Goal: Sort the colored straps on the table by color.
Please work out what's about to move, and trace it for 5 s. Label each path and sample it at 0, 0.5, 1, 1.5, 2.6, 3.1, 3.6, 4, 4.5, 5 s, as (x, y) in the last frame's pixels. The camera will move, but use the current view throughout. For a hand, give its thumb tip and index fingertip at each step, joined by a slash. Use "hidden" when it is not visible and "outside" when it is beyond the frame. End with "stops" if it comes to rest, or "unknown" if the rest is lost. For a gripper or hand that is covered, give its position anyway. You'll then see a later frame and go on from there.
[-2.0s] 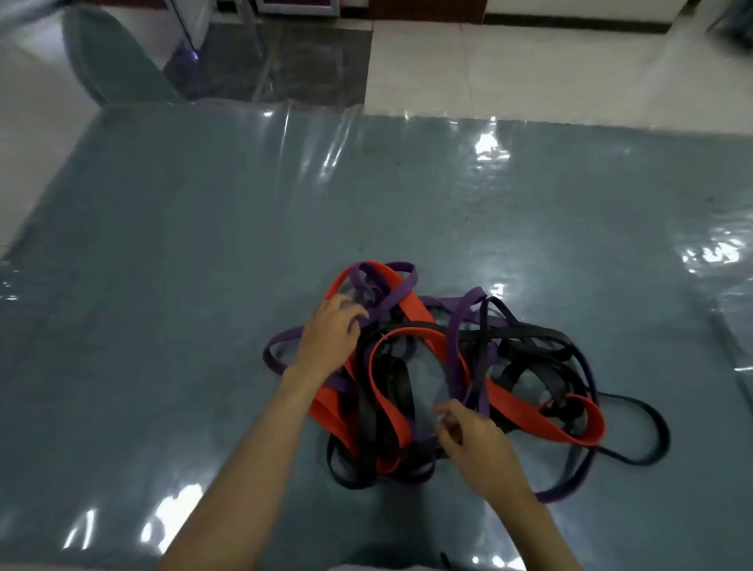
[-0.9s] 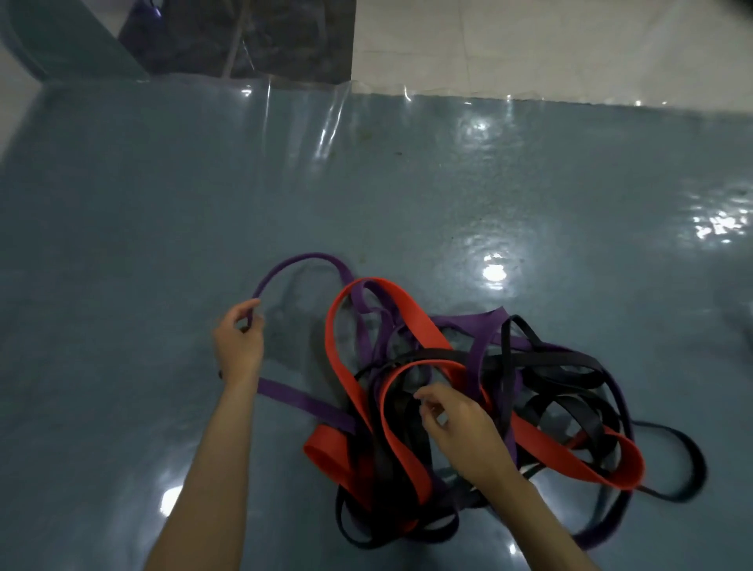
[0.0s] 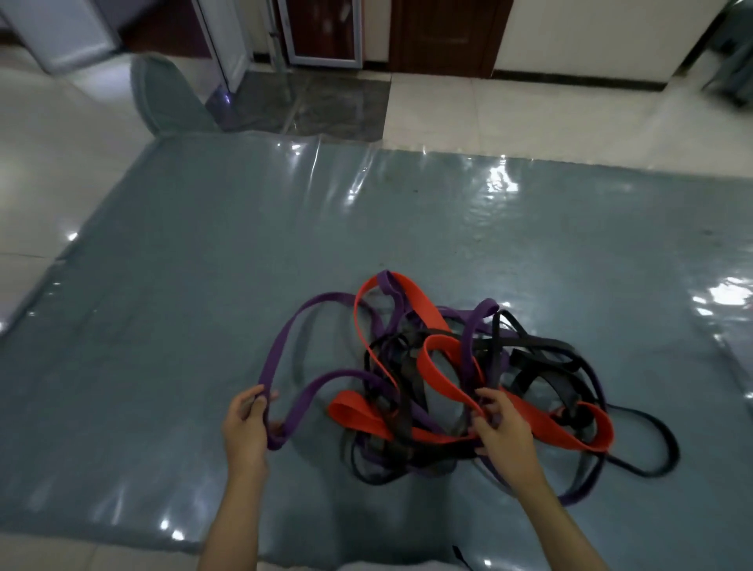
red strap: (438, 341) (445, 351) (446, 354) (447, 355) (442, 357) (444, 356) (443, 356) (437, 358) (425, 369) (430, 367)
purple strap: (391, 316) (396, 332) (397, 330) (391, 325) stops
black strap: (492, 346) (492, 346) (492, 346) (492, 346) (492, 346) (492, 346) (482, 354) (449, 348) (420, 351) (419, 346)
left hand: (260, 403)/(264, 391) (217, 471)/(220, 465) (315, 462)/(292, 444) (319, 417)/(307, 396) (376, 447)/(369, 400) (366, 436)/(373, 409) (419, 420)/(391, 410) (389, 403)/(381, 406) (310, 381)/(299, 364) (359, 441)/(349, 415)
right hand: (476, 420)/(474, 397) (503, 454)/(513, 442) (499, 457)/(503, 443) (479, 446)/(478, 424) (476, 426)/(476, 430) (479, 429)/(471, 417) (434, 426)/(423, 418) (472, 407)/(465, 397) (448, 424)/(443, 419) (445, 457)/(452, 461)

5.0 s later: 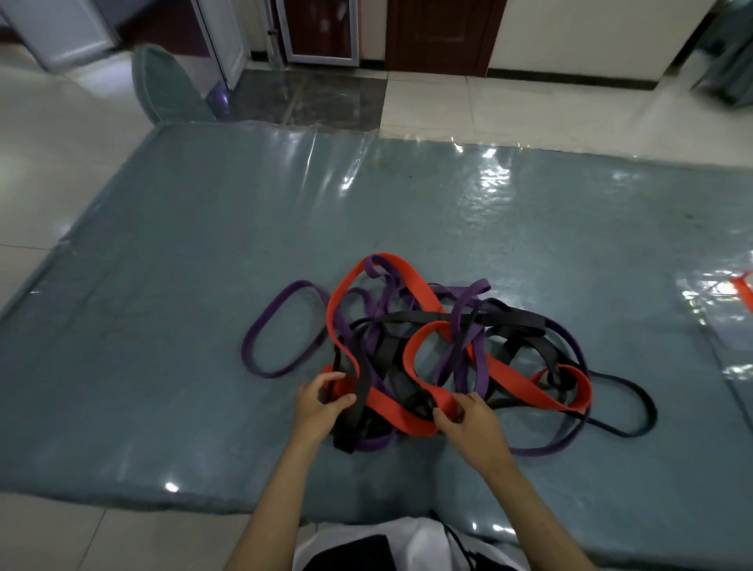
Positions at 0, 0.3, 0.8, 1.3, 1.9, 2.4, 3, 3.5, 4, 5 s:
red strap: (421, 334) (421, 332) (426, 325) (411, 324) (402, 330) (402, 338) (413, 338) (413, 338) (415, 336) (398, 349)
black strap: (412, 318) (410, 315) (410, 315) (410, 315) (410, 315) (410, 315) (390, 321) (419, 382) (423, 393) (426, 378)
left hand: (354, 400)/(344, 378) (343, 382)/(355, 374) (337, 374)/(349, 367) (261, 310)/(271, 332) (259, 327)/(246, 297) (280, 364)/(257, 342) (335, 356)/(343, 364) (392, 400)/(407, 407) (394, 428)/(389, 412) (332, 354)/(319, 335)
right hand: (434, 413)/(441, 416) (454, 400)/(461, 383) (458, 378)/(461, 360) (444, 371)/(448, 357) (413, 369)/(414, 367) (404, 406)/(400, 399) (448, 420)/(444, 424) (418, 420)/(421, 414) (432, 433)/(438, 442) (459, 376)/(458, 386)

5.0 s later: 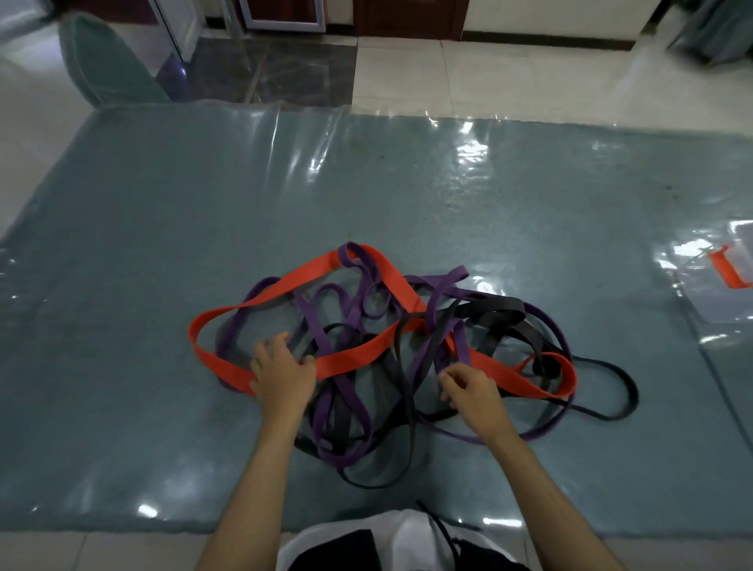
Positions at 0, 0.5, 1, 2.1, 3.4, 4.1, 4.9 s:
red strap: (379, 345) (398, 315) (398, 315) (398, 315) (398, 315) (398, 315) (404, 318)
purple strap: (360, 301) (360, 301) (359, 299) (359, 309) (457, 316) (446, 316) (447, 322)
black strap: (407, 379) (414, 328) (412, 312) (421, 347) (472, 377) (475, 361) (475, 390)
left hand: (306, 361)/(291, 341) (405, 348)/(398, 318) (384, 320)/(387, 322) (407, 403)/(400, 413) (437, 394)/(419, 358) (450, 367)/(466, 371) (472, 393)/(469, 395)
right hand: (441, 374)/(440, 386) (426, 335)/(418, 321) (430, 327)/(441, 321) (477, 405)/(477, 401) (608, 345)/(606, 325) (547, 346)/(542, 349) (508, 402)/(492, 354)

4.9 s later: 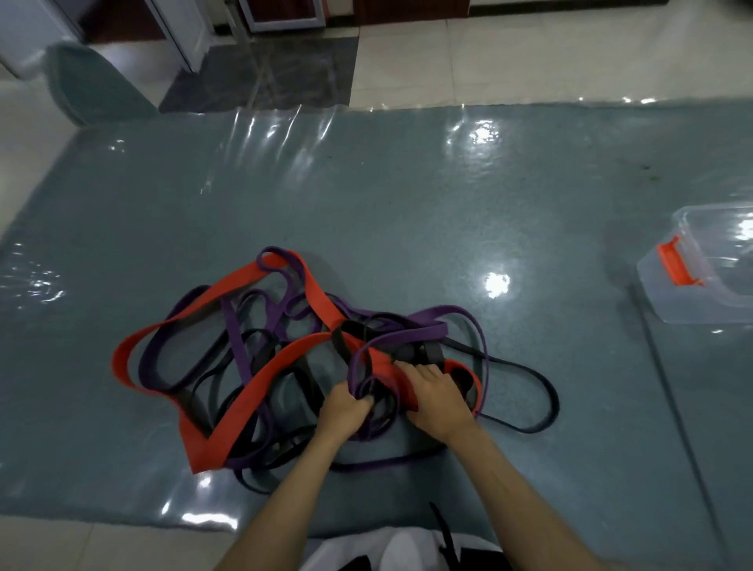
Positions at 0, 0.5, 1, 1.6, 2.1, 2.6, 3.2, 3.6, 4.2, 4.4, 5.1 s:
red strap: (332, 323) (332, 330) (335, 334) (340, 343) (340, 343) (343, 343) (342, 337) (333, 334) stops
purple strap: (362, 327) (359, 328) (362, 327) (354, 324) (350, 317) stops
black strap: (379, 398) (367, 402) (379, 389) (409, 389) (387, 398) (407, 385) (406, 413) (396, 425) (399, 373) (409, 359) (417, 366)
left hand: (371, 401)/(370, 403) (334, 389)/(342, 367) (383, 481)/(400, 441) (460, 485)/(475, 439) (421, 417)/(415, 428) (411, 425)/(404, 422) (397, 359)/(390, 349) (350, 348)/(341, 358) (365, 392)/(347, 356) (398, 394)/(401, 373) (439, 407)/(439, 402)
right hand: (409, 412)/(399, 361) (437, 393)/(446, 354) (471, 395)/(485, 378) (450, 368)/(443, 370) (471, 389)/(477, 365) (488, 361)/(501, 337) (432, 363)/(443, 367) (466, 380)/(472, 387) (471, 377)/(469, 372) (429, 386)/(434, 373) (453, 347)/(449, 353)

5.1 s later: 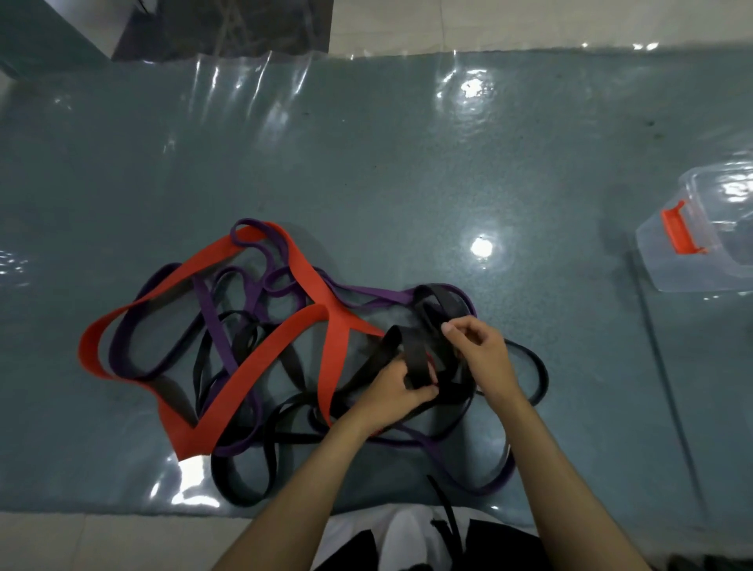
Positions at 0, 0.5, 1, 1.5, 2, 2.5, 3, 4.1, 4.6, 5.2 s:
red strap: (325, 308) (325, 308) (325, 308) (325, 308) (323, 309) (322, 310) (322, 316) (316, 315) (311, 300) (320, 313)
black strap: (407, 347) (385, 349) (394, 352) (389, 358) (391, 359) (380, 431) (375, 431) (348, 408) stops
left hand: (431, 388)/(431, 382) (405, 350)/(412, 353) (403, 387)/(402, 359) (358, 392)/(337, 377) (369, 401)/(357, 390) (366, 356)/(341, 339) (381, 372)/(398, 337) (325, 345)/(316, 333) (315, 332)/(328, 306) (304, 309)/(314, 275)
right hand: (445, 327)/(442, 332) (465, 363)/(464, 341) (428, 372)/(426, 362) (443, 369)/(444, 355) (413, 398)/(412, 372) (415, 398)/(395, 390) (403, 416)/(437, 417) (444, 341)/(435, 308) (458, 344)/(455, 313) (483, 343)/(489, 315)

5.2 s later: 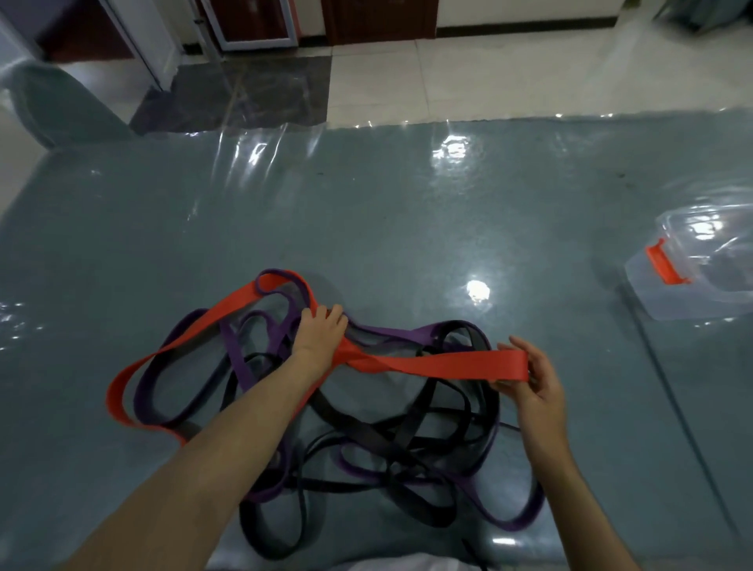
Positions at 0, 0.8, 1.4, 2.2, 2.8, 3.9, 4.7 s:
red strap: (346, 351) (308, 281) (441, 227) (529, 284) (628, 288) (565, 333) (565, 333)
left hand: (328, 348)/(337, 315) (300, 274)/(305, 261) (451, 160)/(492, 127) (507, 266)/(489, 260) (619, 417)/(605, 345) (463, 406)/(463, 395) (435, 455)/(428, 442)
right hand: (506, 371)/(509, 344) (451, 430)/(439, 393) (380, 336)/(394, 249) (531, 265)/(542, 271) (633, 227)/(638, 234) (535, 381)/(523, 357) (516, 444)/(492, 417)

